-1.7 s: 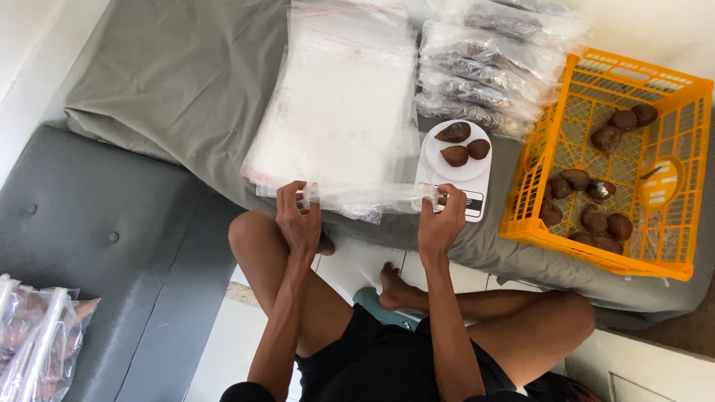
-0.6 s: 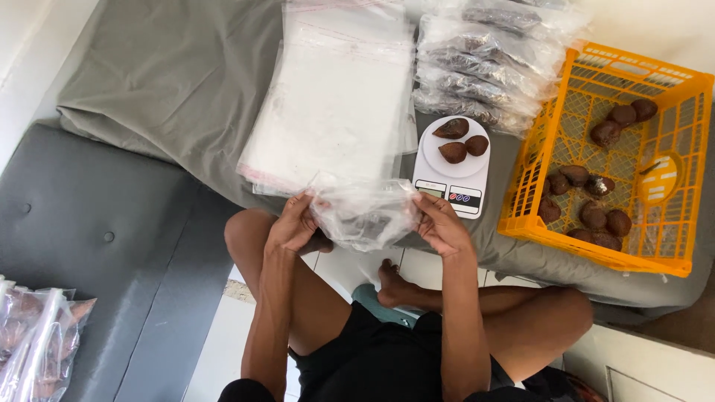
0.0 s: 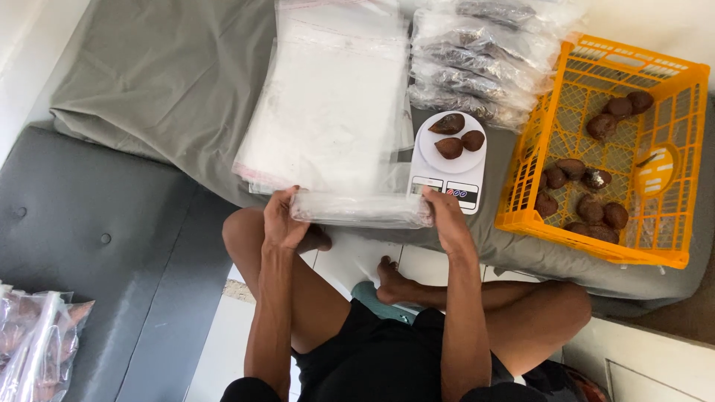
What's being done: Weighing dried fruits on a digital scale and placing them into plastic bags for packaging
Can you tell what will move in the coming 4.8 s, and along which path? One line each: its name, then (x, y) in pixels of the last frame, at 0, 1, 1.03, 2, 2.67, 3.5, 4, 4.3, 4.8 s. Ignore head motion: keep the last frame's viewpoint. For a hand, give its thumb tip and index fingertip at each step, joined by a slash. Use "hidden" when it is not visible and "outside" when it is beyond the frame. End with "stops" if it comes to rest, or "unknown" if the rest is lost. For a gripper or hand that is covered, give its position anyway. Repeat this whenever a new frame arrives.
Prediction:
clear plastic bag: (361, 204) (360, 187) (360, 185) (354, 178) (371, 174) (362, 205) (359, 206) (358, 205) (363, 200)
left hand: (294, 191)/(296, 196) (304, 182)/(303, 161) (306, 183)/(302, 160) (289, 183)/(276, 171) (319, 190)/(313, 176) (304, 193)/(308, 197) (297, 192)/(305, 185) (307, 186)/(295, 214) (316, 187)/(303, 180)
right hand: (424, 189)/(421, 202) (412, 195)/(425, 164) (409, 200)/(425, 163) (415, 194)/(422, 159) (432, 183)/(436, 170) (422, 197)/(415, 195) (425, 194)/(425, 196) (408, 187)/(415, 205) (422, 198)/(422, 179)

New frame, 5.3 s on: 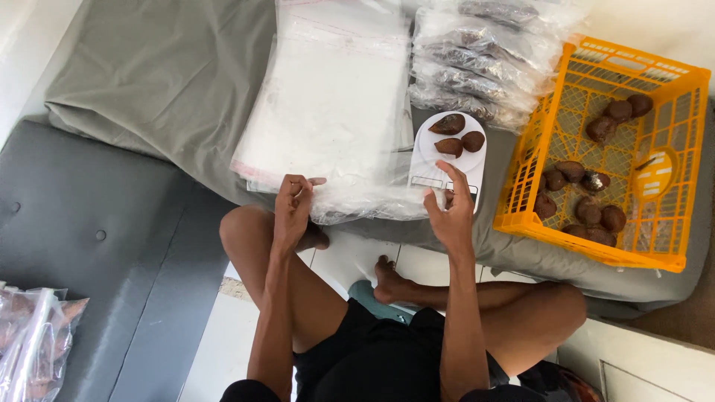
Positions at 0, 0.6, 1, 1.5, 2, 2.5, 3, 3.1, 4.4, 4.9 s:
clear plastic bag: (369, 199) (369, 193) (363, 180) (367, 179) (367, 205) (355, 207) (356, 197) (363, 196) (366, 201) (356, 188)
left hand: (309, 186)/(307, 188) (329, 203)/(312, 161) (303, 184)/(277, 159) (308, 183)/(307, 174) (304, 190)/(311, 191) (293, 179)/(290, 203) (304, 184)/(296, 187) (309, 186)/(298, 178) (330, 210)/(314, 166) (312, 181)/(312, 172)
right hand: (432, 192)/(440, 163) (418, 207)/(433, 159) (422, 191)/(443, 158) (422, 186)/(426, 169) (433, 202)/(426, 200) (420, 192)/(416, 207) (413, 197)/(414, 182) (421, 190)/(423, 172) (412, 202)/(428, 167) (407, 183)/(418, 166)

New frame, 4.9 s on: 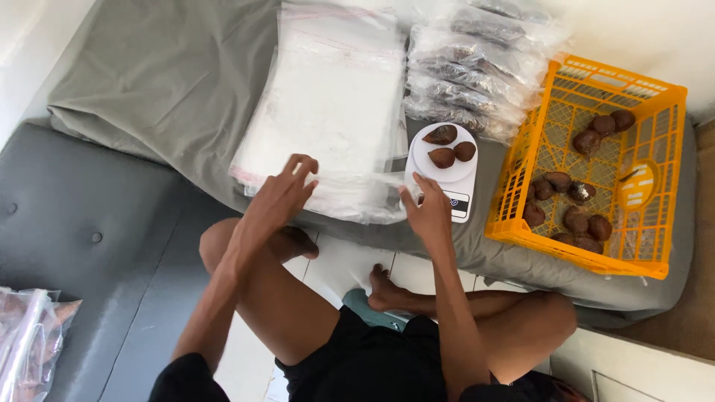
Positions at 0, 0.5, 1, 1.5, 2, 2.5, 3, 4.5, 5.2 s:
clear plastic bag: (355, 193) (350, 175) (346, 177) (347, 167) (352, 163) (348, 166) (347, 163) (356, 166) (348, 168)
teardrop-shaped brown fruit: (442, 157) (442, 157) (442, 157) (442, 157) (435, 154) (356, 167) (328, 164) (321, 168) (321, 168)
elongated dark brown fruit: (441, 135) (441, 135) (441, 135) (441, 135) (441, 135) (441, 135) (441, 135) (436, 135) (349, 158)
left hand: (313, 185)/(313, 176) (319, 174)/(318, 152) (315, 192)/(314, 151) (317, 185)/(310, 144) (322, 182)/(314, 141) stops
right hand: (404, 190)/(415, 174) (406, 187)/(394, 159) (391, 191)/(384, 164) (444, 173)/(448, 141) (442, 169)/(444, 148) (362, 181)/(362, 158) (333, 175)/(330, 156) (441, 148)/(449, 128) (352, 171)/(349, 148)

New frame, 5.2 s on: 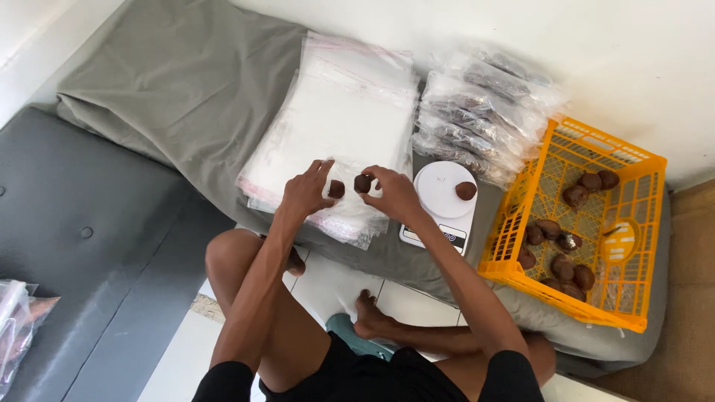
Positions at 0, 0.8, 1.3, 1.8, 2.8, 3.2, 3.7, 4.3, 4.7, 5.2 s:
elongated dark brown fruit: (362, 183) (348, 181) (353, 185) (353, 185) (353, 185) (353, 185) (349, 188) (351, 199) stops
round brown fruit: (466, 191) (466, 191) (463, 189) (450, 194) (377, 185) (377, 189) (378, 189) (379, 200) stops
left hand: (333, 205)/(332, 163) (330, 204)/(329, 164) (330, 205)/(330, 164) (331, 206)/(329, 165) (332, 203)/(328, 165) (332, 199)/(326, 182) (313, 187)/(301, 184) (323, 172)/(307, 168) (326, 182)/(313, 163) (304, 187)/(304, 174)
right hand: (362, 196)/(362, 173) (354, 190)/(349, 180) (455, 191)/(464, 168) (448, 203)/(458, 189) (376, 193)/(382, 182) (388, 192)/(399, 174) (405, 187)/(413, 178) (396, 192)/(400, 193) (404, 199)/(409, 197) (423, 196)/(427, 196)

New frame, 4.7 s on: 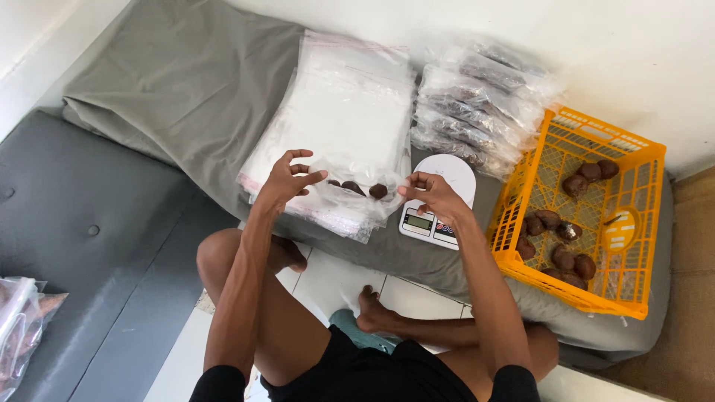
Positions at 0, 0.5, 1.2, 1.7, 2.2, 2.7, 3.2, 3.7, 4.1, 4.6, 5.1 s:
clear plastic bag: (356, 191) (355, 188) (363, 182) (360, 189) (358, 181) (359, 176) (362, 172) (355, 166) (353, 174) (356, 176) (347, 128)
teardrop-shaped brown fruit: (333, 185) (328, 184) (332, 190) (335, 194) (336, 179) (332, 185) (330, 182) (326, 184) (322, 190) (329, 187) (316, 141)
elongated dark brown fruit: (352, 189) (350, 187) (352, 189) (351, 197) (354, 184) (355, 189) (352, 185) (348, 188) (342, 194) (354, 190) (340, 145)
round brown fruit: (378, 191) (377, 189) (382, 189) (375, 202) (376, 187) (380, 190) (377, 184) (373, 184) (368, 191) (380, 192) (366, 147)
left hand: (322, 174)/(309, 156) (300, 180)/(300, 167) (305, 171)/(302, 167) (320, 156)/(318, 162) (323, 163)/(310, 159) (295, 168)/(290, 161) (297, 155)/(299, 160) (298, 143)/(307, 149) (316, 154)/(303, 152) (277, 161)/(276, 156) (273, 111)/(271, 105)
right hand: (399, 190)/(404, 188) (418, 187)/(422, 187) (423, 180)/(425, 177) (403, 187)/(398, 186) (404, 176)/(412, 174) (431, 175)/(438, 173) (425, 171)/(428, 164) (411, 162)/(409, 160) (400, 176)/(414, 173) (437, 176)/(442, 171) (425, 125)/(424, 114)

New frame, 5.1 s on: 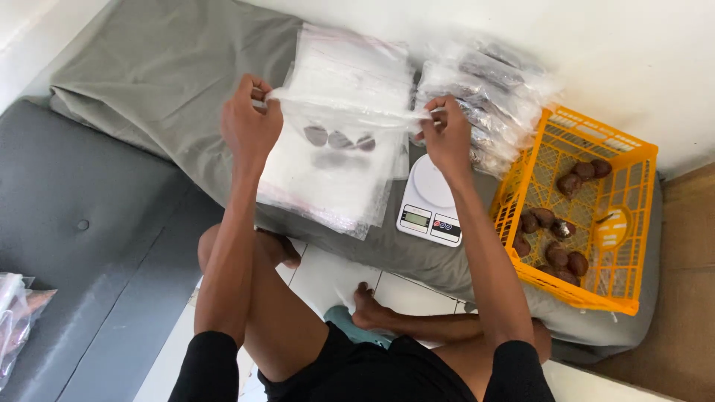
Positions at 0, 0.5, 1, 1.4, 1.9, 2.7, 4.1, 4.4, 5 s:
clear plastic bag: (346, 123) (352, 142) (345, 142) (346, 138) (353, 140) (353, 143) (351, 140) (351, 142) (352, 149)
teardrop-shaped brown fruit: (315, 135) (325, 136) (320, 136) (313, 134) (314, 139) (315, 138) (317, 149) stops
elongated dark brown fruit: (340, 140) (341, 135) (336, 135) (337, 133) (340, 138) (339, 139) (343, 152) stops
left hand: (271, 104)/(269, 98) (327, 144)/(315, 146) (323, 144)/(309, 140) (278, 143)/(276, 142) (287, 136)/(278, 136) (291, 118)/(288, 132) (293, 126)/(279, 125) stops
right hand: (425, 121)/(424, 110) (381, 161)/(395, 164) (366, 177)/(377, 172) (416, 150)/(422, 151) (421, 145)/(423, 135) (412, 143)/(414, 143) (416, 148)/(414, 143) (417, 148)/(422, 139) (414, 156)/(421, 149)

